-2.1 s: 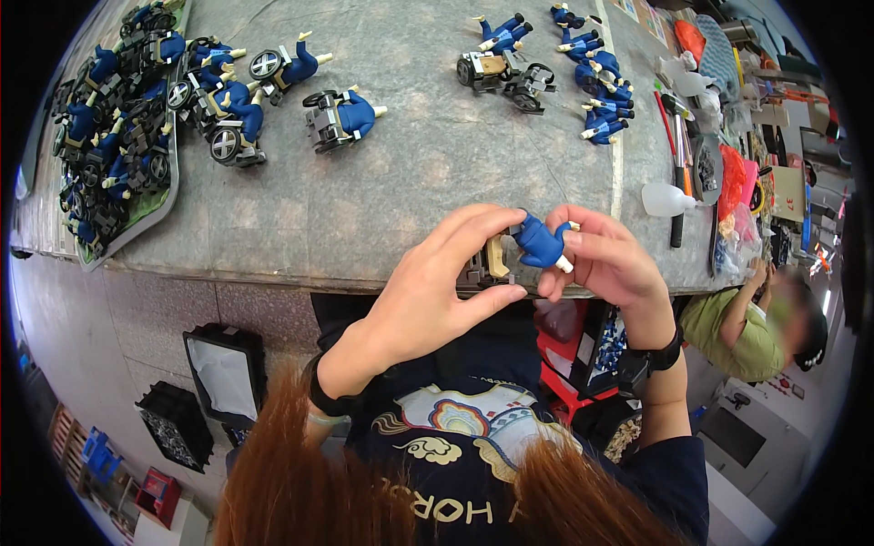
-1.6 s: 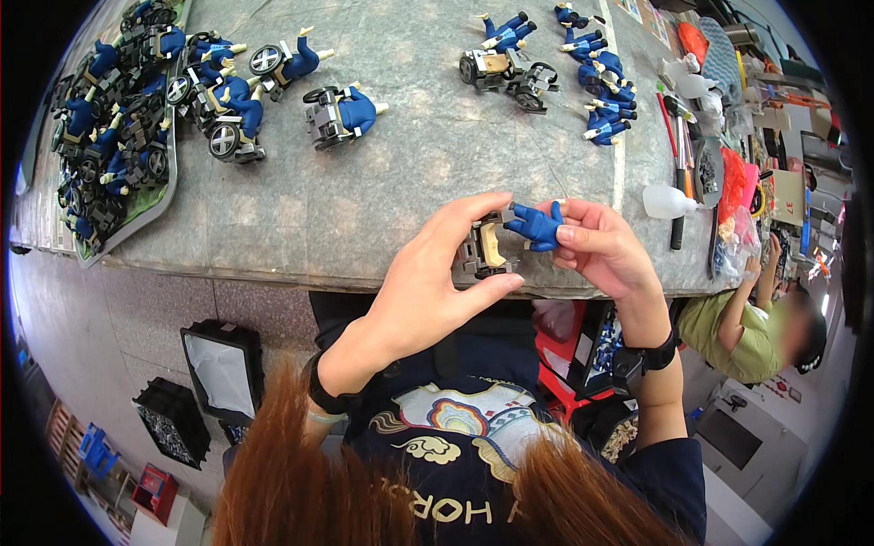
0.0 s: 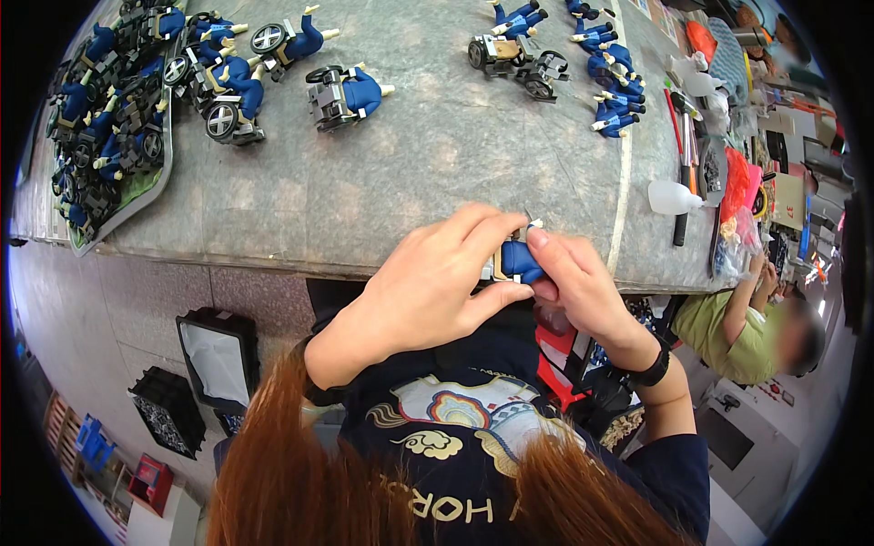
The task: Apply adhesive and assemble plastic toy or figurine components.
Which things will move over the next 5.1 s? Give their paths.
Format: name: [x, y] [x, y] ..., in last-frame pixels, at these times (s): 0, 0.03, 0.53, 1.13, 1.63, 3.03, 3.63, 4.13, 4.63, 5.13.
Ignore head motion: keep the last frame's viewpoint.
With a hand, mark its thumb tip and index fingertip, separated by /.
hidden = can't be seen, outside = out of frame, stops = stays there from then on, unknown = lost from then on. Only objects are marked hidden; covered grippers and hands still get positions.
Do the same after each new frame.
blue-suited headless figurine: [519, 261] [519, 261] [531, 259] [520, 255] [526, 252] [481, 235] [495, 272] [515, 274] [510, 280] [486, 286]
gray and tan toy wheelchair: [490, 262] [490, 262] [501, 260] [493, 248] [501, 252] [447, 237] [457, 280] [473, 285] [475, 288] [455, 287]
left hand: [512, 291]/[521, 222] [512, 292]/[522, 222] [537, 291]/[524, 218] [527, 268]/[508, 210] [526, 282]/[521, 201] [470, 230]/[498, 251] [473, 222]/[505, 246] [433, 195]/[491, 237] [457, 241]/[492, 249] [434, 182]/[487, 233]
right hand: [535, 234]/[524, 279] [536, 234]/[525, 279] [544, 228]/[553, 285] [533, 223]/[540, 276] [537, 228]/[525, 273] [525, 249]/[524, 239] [534, 264]/[535, 257] [541, 274]/[535, 260] [535, 285]/[536, 264] [517, 293]/[514, 277]

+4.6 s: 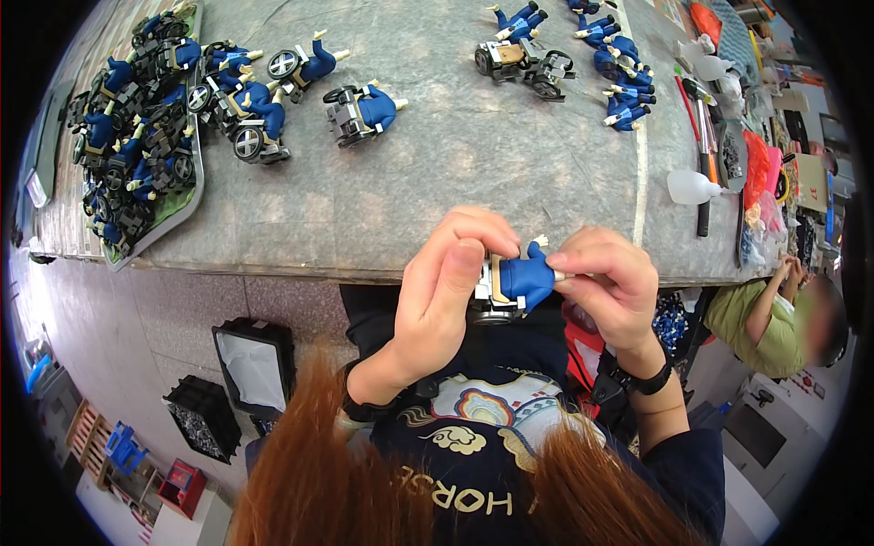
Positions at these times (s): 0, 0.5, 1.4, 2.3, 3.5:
blue-suited headless figurine: [524, 278] [503, 286] [498, 278] [498, 264] [518, 258]
gray and tan toy wheelchair: [492, 288] [474, 288] [470, 276] [487, 251] [492, 259]
white craft knife with black blade: hidden hidden hidden [699, 113] [592, 269]
left hand: [469, 244]/[506, 250] [448, 190]/[502, 235] [469, 199]/[499, 202] [488, 229]/[496, 216] [536, 285]/[515, 228]
right hand: [552, 283]/[551, 262] [535, 291]/[530, 276] [527, 262]/[521, 304] [703, 123]/[704, 127] [601, 295]/[593, 274]

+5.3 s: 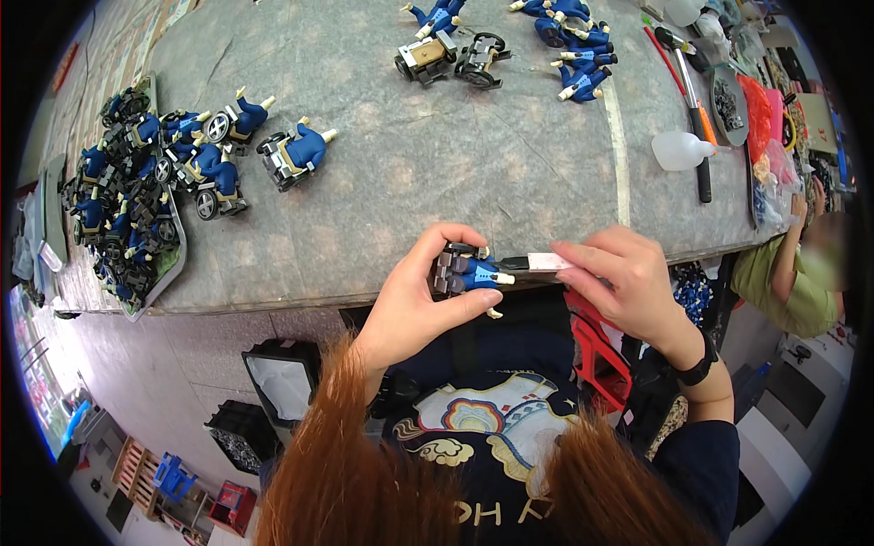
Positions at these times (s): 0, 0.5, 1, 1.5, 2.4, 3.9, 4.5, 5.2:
white craft knife with black blade: [541, 262] [540, 264] [540, 266] [558, 256] [618, 305] [542, 271] stops
right hand: [565, 273]/[563, 251] [565, 272]/[564, 249] [563, 277]/[562, 256] [578, 270]/[575, 251] [621, 315]/[618, 309] [559, 279]/[555, 263] stops

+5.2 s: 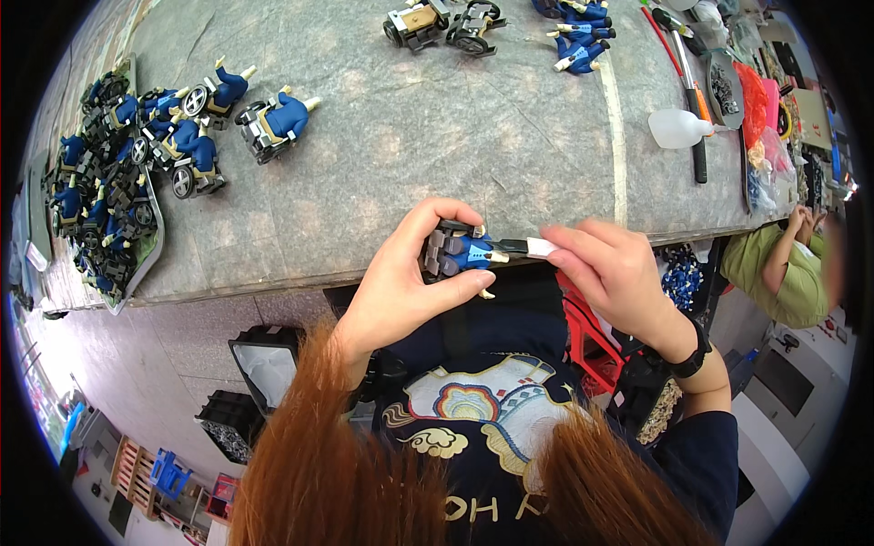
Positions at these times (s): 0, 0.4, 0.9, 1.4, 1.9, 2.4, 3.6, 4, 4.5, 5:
blue-suited headless figurine: [472, 253] [472, 253] [472, 253] [473, 254] [468, 251] [468, 266] stops
white craft knife with black blade: [539, 247] [538, 250] [538, 249] [540, 251] [558, 242] [560, 218] stops
right hand: [555, 254]/[554, 237] [554, 256]/[551, 242] [552, 258]/[552, 241] [553, 260]/[554, 241] [561, 259]/[554, 225] [511, 275]/[539, 232] [508, 265]/[535, 237] stops

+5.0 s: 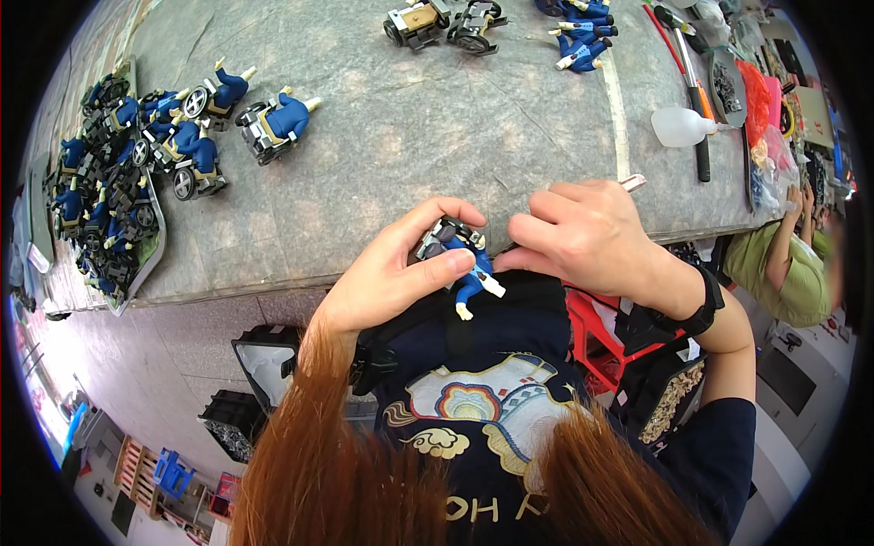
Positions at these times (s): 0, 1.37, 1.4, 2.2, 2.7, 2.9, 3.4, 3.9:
left hand: [472, 256]/[478, 224] [476, 264]/[479, 225] [476, 265]/[479, 225] [478, 276]/[479, 223] unknown

